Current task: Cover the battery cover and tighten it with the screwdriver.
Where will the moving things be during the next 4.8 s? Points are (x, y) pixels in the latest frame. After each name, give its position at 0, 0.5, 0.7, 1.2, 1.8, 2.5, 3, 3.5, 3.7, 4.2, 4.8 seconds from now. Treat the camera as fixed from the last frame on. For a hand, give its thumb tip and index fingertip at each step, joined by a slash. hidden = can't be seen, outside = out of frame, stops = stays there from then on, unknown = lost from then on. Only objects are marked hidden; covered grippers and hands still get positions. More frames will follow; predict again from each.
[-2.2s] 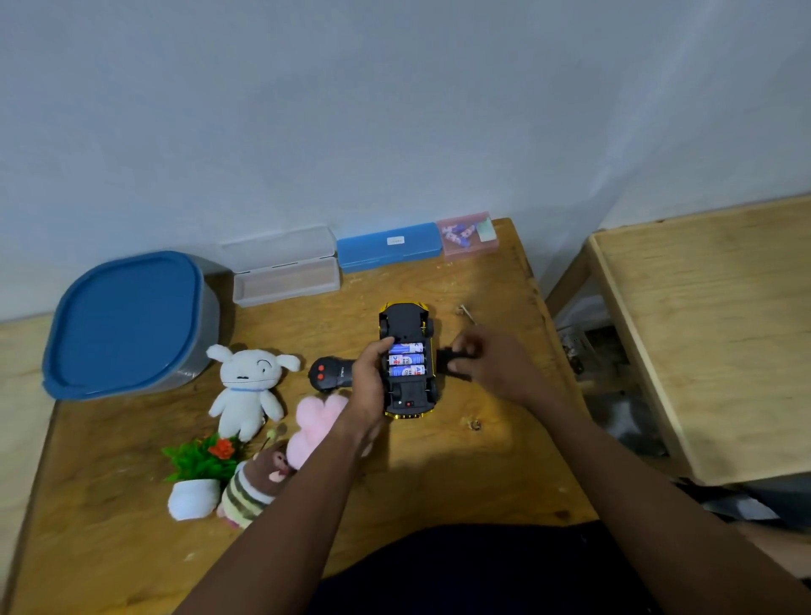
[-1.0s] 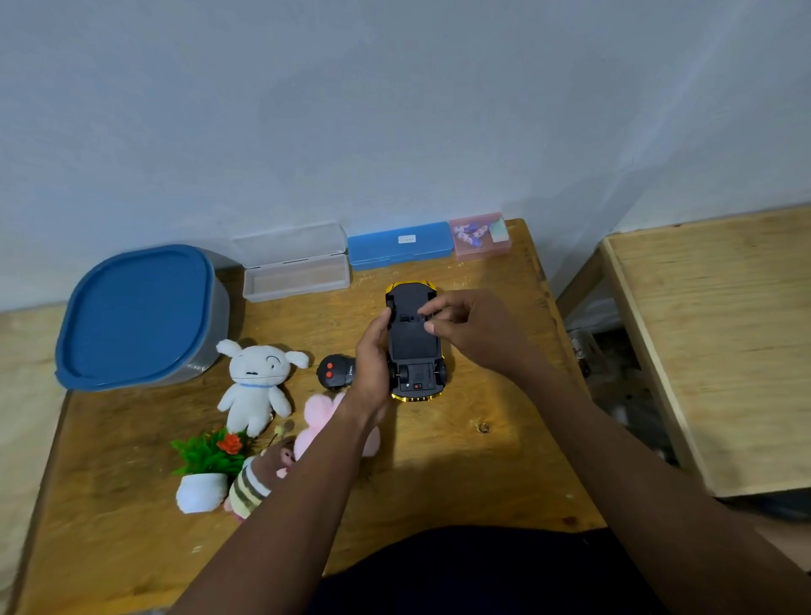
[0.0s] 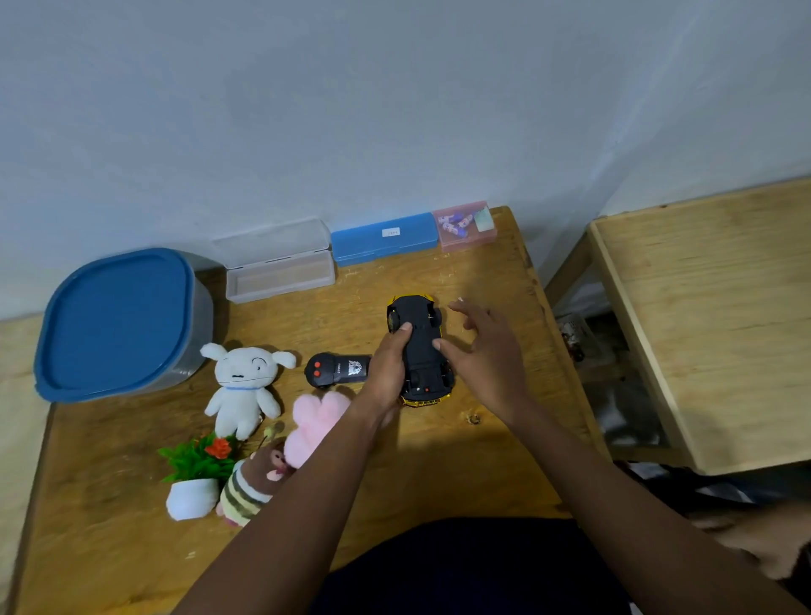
tiny silver screw: hidden (457, 304) (457, 304) (457, 304) (442, 313) (432, 324) stops
right hand: (436, 341)/(449, 304) (470, 336)/(469, 328) (471, 334)/(470, 326) (464, 333)/(464, 329) (445, 314)/(446, 313) (433, 323)/(435, 323) (428, 323)/(428, 320) stops

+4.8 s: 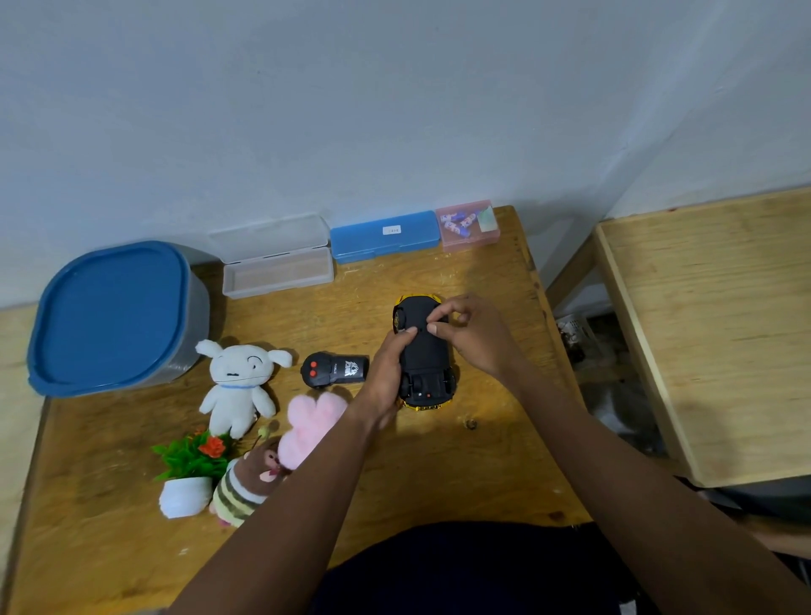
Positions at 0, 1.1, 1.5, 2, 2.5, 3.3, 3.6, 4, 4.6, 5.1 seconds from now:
yellow toy car: (423, 351) (409, 344) (395, 335) (394, 330) stops
black battery cover: (426, 350) (413, 341) (398, 332) stops
small black screwdriver: hidden (467, 310) (453, 272) (429, 277) (428, 279) (426, 295) (425, 292) (428, 296) stops
left hand: (414, 331)/(424, 332) (397, 321)/(413, 327) (382, 313)/(396, 320) (383, 306)/(396, 315) (385, 308)/(399, 314) (382, 305)/(392, 306) (384, 309)/(392, 311) (387, 307)/(393, 304) stops
right hand: (431, 326)/(430, 321) (465, 317)/(464, 301) (441, 275)/(451, 263) (420, 277)/(425, 270) (419, 279)/(425, 270) (409, 288)/(422, 286) (416, 292)/(423, 285) (418, 273)/(429, 284) (420, 283)/(430, 289) (425, 294)/(427, 277)

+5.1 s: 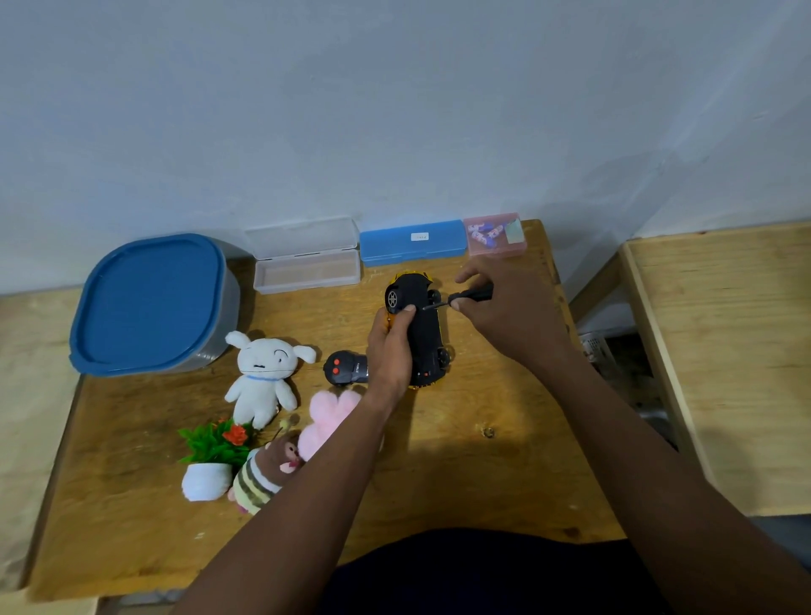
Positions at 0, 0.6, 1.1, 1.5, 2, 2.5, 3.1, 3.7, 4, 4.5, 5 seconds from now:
yellow toy car: (417, 330) (418, 333) (416, 332) (414, 332) (419, 333) (423, 334) (422, 332) (420, 328) (422, 328) (421, 317) (416, 309)
small black screwdriver: (460, 298) (457, 298) (455, 299) (455, 302) (460, 304) (466, 301) (466, 302) (463, 306) (465, 306) (478, 304) (460, 273)
left hand: (411, 306)/(416, 303) (411, 310)/(416, 306) (409, 307)/(414, 301) (408, 308)/(411, 300) (415, 309)/(417, 303) (418, 311)/(422, 304) (416, 310)/(419, 303) (414, 304)/(418, 301) (412, 305)/(422, 308) (429, 305)/(412, 296) (442, 312)/(400, 284)
right hand: (453, 299)/(457, 282) (448, 300)/(450, 291) (450, 304)/(444, 281) (448, 296)/(452, 295) (458, 279)/(463, 293) (463, 306)/(459, 297) (457, 308)/(459, 303) (465, 289)/(466, 309) (455, 309)/(464, 310) (471, 309)/(468, 310) (469, 287)/(455, 274)

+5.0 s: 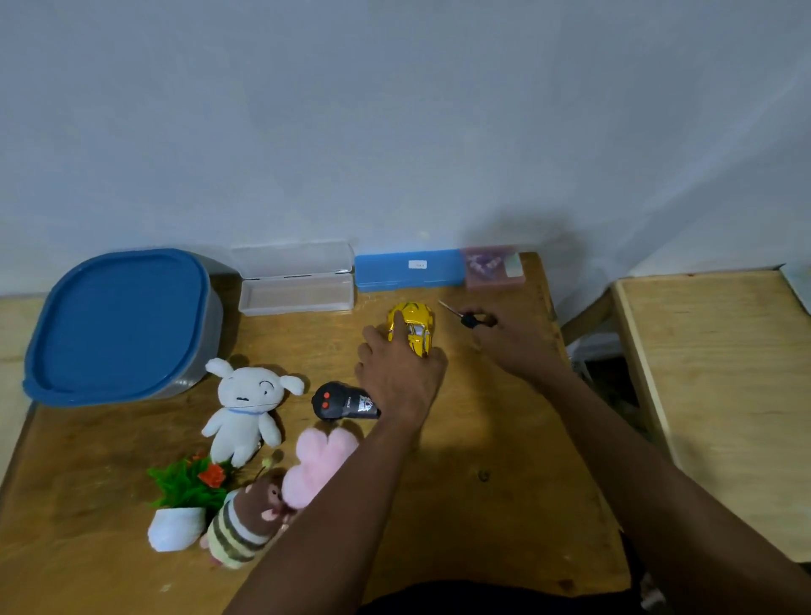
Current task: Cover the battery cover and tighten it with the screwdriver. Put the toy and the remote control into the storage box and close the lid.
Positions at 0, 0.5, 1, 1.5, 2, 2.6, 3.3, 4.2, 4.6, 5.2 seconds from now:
small black screwdriver: (469, 318) (303, 279) (280, 278) (277, 266) (277, 266) hidden hidden hidden hidden hidden
blue storage box lid: (117, 327) (117, 327) (117, 327) (117, 327) (117, 327) (117, 327) (125, 330) (130, 321) (101, 312) (25, 535)
left hand: (440, 347)/(397, 315) (281, 285)/(247, 265) (236, 256)/(234, 255) (251, 269)/(246, 266) (271, 283)/(249, 269) (138, 281)/(148, 270) (24, 364)/(16, 369) (43, 363)/(25, 360) outside outside
right hand: (471, 325)/(456, 309) (323, 292)/(319, 283) (314, 288)/(312, 284) (324, 272)/(333, 262) (341, 292)/(340, 295) (217, 317)/(233, 310) (182, 344)/(185, 335) (175, 339)/(183, 348) (144, 343)/(167, 335) (67, 598)/(111, 553)

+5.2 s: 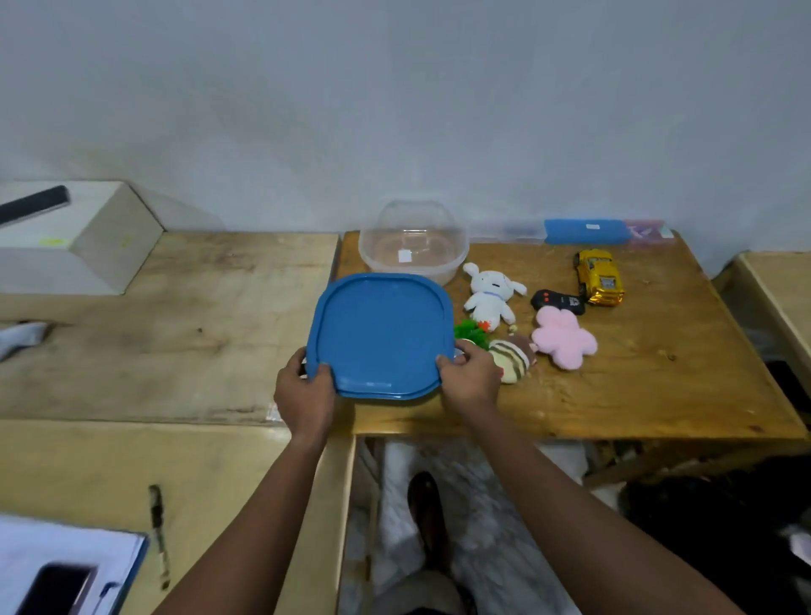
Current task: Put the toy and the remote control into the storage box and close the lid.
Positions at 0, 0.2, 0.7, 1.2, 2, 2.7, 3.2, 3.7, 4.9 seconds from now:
blue storage box lid: (380, 336) (370, 373) (369, 368) stops
white plush dog: (492, 297) (492, 297) (492, 297) (492, 297) (495, 295) (427, 221) (409, 233) (406, 235) (400, 233)
black remote control: (558, 302) (558, 302) (558, 302) (558, 302) (557, 298) (497, 203) (434, 209) (432, 224) (439, 226)
left hand: (326, 365)/(315, 345) (313, 405)/(304, 388) (337, 399)/(315, 399) (465, 306)/(452, 287) (507, 297)/(483, 283) (440, 229)/(424, 225) (404, 236)/(403, 228) (391, 233)/(395, 230) (487, 345)/(456, 319)
right hand: (439, 355)/(452, 342) (429, 393)/(437, 383) (420, 389)/(425, 371) (501, 283)/(498, 273) (563, 298)/(567, 296) (495, 213)/(504, 194) (434, 213)/(441, 202) (437, 224)/(440, 224) (542, 336)/(544, 303)

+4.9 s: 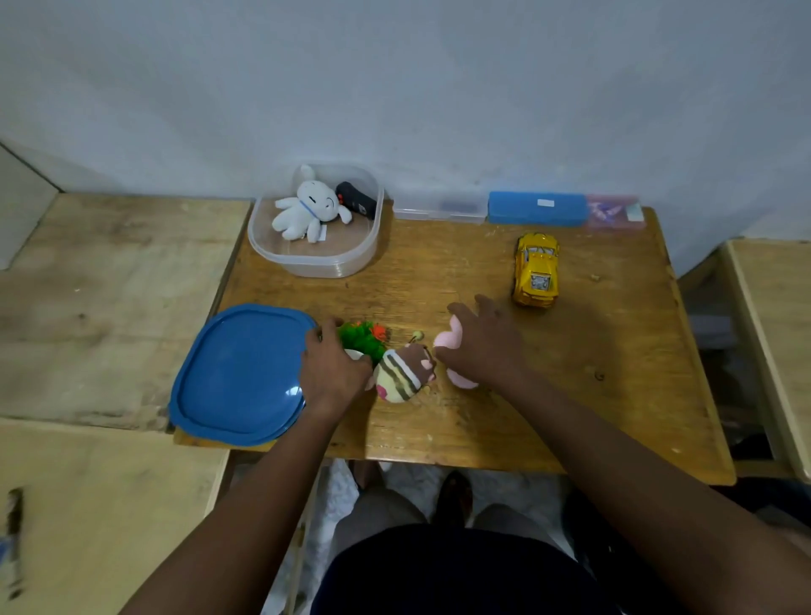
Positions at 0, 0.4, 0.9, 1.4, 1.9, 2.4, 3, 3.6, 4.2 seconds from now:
blue storage box lid: (245, 374) (245, 374) (245, 374) (245, 374) (245, 374) (245, 374) (261, 369) (302, 238) (315, 213)
small potted artificial plant: (361, 346) (356, 348) (352, 343) (290, 232) (302, 221) (289, 233) (289, 233) hidden hidden
pink plush flower: (456, 351) (446, 317) (405, 329) (396, 198) (369, 207) (347, 215) (347, 215) hidden hidden
brown striped plush toy: (404, 372) (404, 372) (396, 384) (375, 234) (324, 245) (327, 241) (327, 241) hidden hidden
left hand: (369, 359)/(341, 325) (368, 355)/(333, 327) (361, 343)/(333, 324) (302, 244)/(269, 216) (301, 230)/(299, 207) (245, 250)/(237, 239) (209, 360)/(194, 346) (235, 225)/(227, 209) (256, 193)/(254, 186)
right hand: (436, 350)/(452, 307) (436, 339)/(436, 306) (393, 410)/(384, 360) (357, 255)/(379, 211) (322, 265)/(322, 206) (304, 269)/(312, 257) (310, 346)/(311, 325) (365, 228)/(384, 186) (372, 186)/(384, 181)

